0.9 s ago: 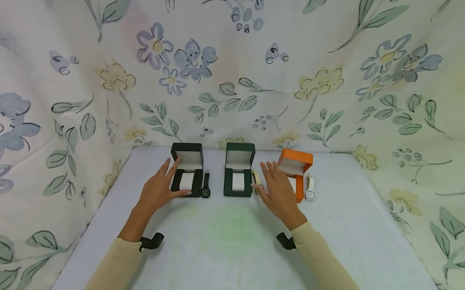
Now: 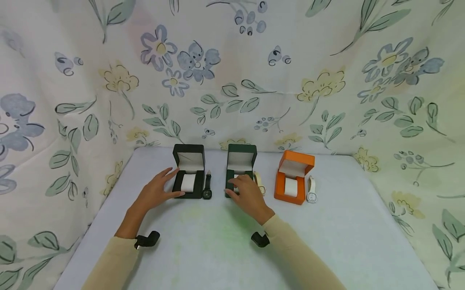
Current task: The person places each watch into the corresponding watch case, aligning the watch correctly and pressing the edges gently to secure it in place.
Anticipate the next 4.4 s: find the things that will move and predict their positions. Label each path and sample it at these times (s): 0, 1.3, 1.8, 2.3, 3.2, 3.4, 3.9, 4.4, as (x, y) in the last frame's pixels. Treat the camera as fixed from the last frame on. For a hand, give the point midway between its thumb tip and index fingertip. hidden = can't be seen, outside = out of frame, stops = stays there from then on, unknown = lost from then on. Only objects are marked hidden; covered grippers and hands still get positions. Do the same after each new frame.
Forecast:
black wristwatch: (207, 193) (207, 193) (207, 192) (207, 192) (213, 187) (216, 187) (224, 185) (231, 183)
white watch cushion: (188, 183) (188, 183) (188, 183) (188, 183) (187, 180) (187, 180) (187, 180) (201, 181)
left hand: (179, 181) (181, 182) (184, 183) (185, 183) (182, 181) (182, 181) (182, 182) (195, 183)
right hand: (226, 188) (210, 194) (209, 196) (207, 196) (212, 193) (215, 191) (223, 188) (230, 185)

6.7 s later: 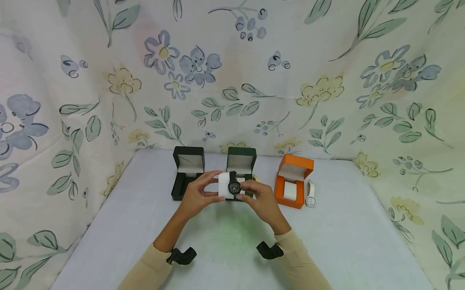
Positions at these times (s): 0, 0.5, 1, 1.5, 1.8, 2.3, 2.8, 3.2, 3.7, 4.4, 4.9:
black wristwatch: (234, 188) (236, 185) (236, 183) (237, 182) (236, 183) (238, 182) (239, 179) (240, 178) (242, 177) (242, 184) (246, 189)
white watch cushion: (226, 185) (227, 184) (227, 183) (228, 181) (227, 182) (229, 181) (230, 179) (231, 178) (233, 177) (234, 183) (237, 188)
left hand: (222, 186) (223, 185) (222, 183) (223, 182) (223, 182) (224, 181) (226, 179) (227, 178) (230, 177) (232, 181) (235, 188)
right hand: (236, 193) (239, 194) (235, 195) (237, 196) (237, 196) (238, 196) (241, 192) (242, 189) (243, 187) (247, 185) (248, 190)

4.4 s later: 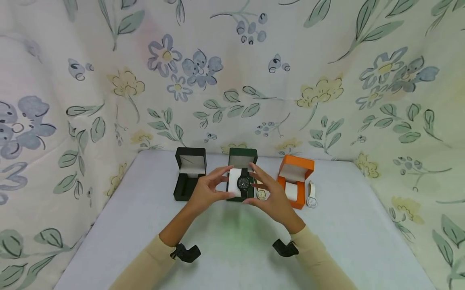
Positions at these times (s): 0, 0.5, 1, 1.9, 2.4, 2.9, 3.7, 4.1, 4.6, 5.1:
black wristwatch: (243, 184) (247, 188) (246, 191) (244, 192) (245, 192) (243, 193) (242, 193) (239, 191) (238, 195) (225, 191)
white watch cushion: (235, 183) (238, 187) (238, 189) (239, 191) (239, 190) (239, 191) (240, 192) (238, 191) (237, 195) (224, 192)
left hand: (233, 181) (236, 187) (236, 189) (237, 191) (238, 191) (237, 191) (237, 194) (234, 194) (233, 197) (220, 193)
right hand: (248, 184) (248, 189) (247, 192) (244, 193) (246, 190) (245, 190) (243, 190) (239, 193) (233, 197) (228, 194)

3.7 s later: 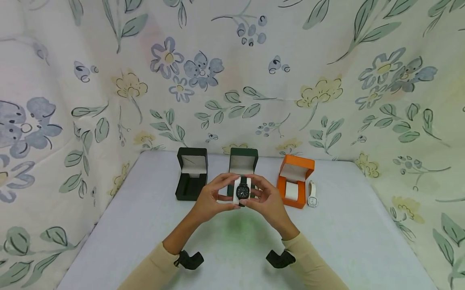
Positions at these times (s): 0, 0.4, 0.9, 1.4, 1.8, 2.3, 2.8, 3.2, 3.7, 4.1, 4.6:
black wristwatch: (243, 192) (240, 190) (239, 194) (226, 190) (212, 186) (205, 180) (199, 179) (195, 180) (192, 179) stops
white watch cushion: (241, 191) (238, 190) (238, 194) (225, 191) (212, 186) (205, 180) (199, 181) (196, 181) (192, 181) stops
left hand: (238, 193) (235, 193) (234, 196) (221, 192) (208, 187) (200, 181) (194, 181) (191, 181) (187, 180) stops
right hand: (244, 189) (240, 191) (234, 196) (229, 193) (216, 188) (209, 181) (203, 181) (199, 182) (195, 182) stops

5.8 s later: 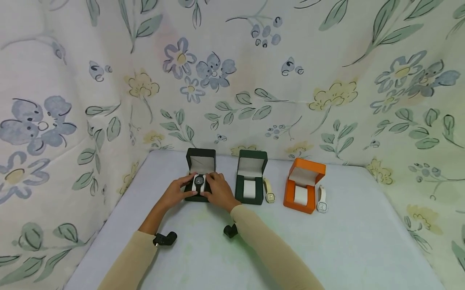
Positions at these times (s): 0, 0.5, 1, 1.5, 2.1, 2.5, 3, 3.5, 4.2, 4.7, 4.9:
right hand: (202, 184) (202, 184) (203, 184) (203, 181) (210, 147) (207, 149) (206, 153) (204, 159) (202, 169) (202, 178) (201, 181)

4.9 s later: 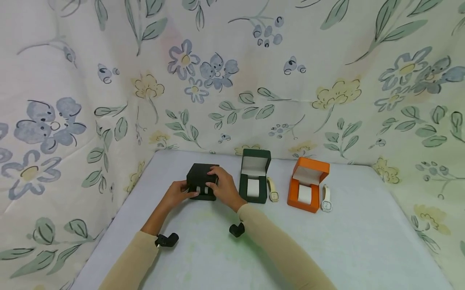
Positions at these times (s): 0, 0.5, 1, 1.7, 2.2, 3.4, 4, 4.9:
left hand: (195, 189) (195, 189) (194, 188) (192, 179) (195, 179) (221, 186) (232, 186) (245, 186)
right hand: (205, 180) (206, 184) (206, 188) (212, 188) (225, 189) (263, 186) (274, 184) (276, 184)

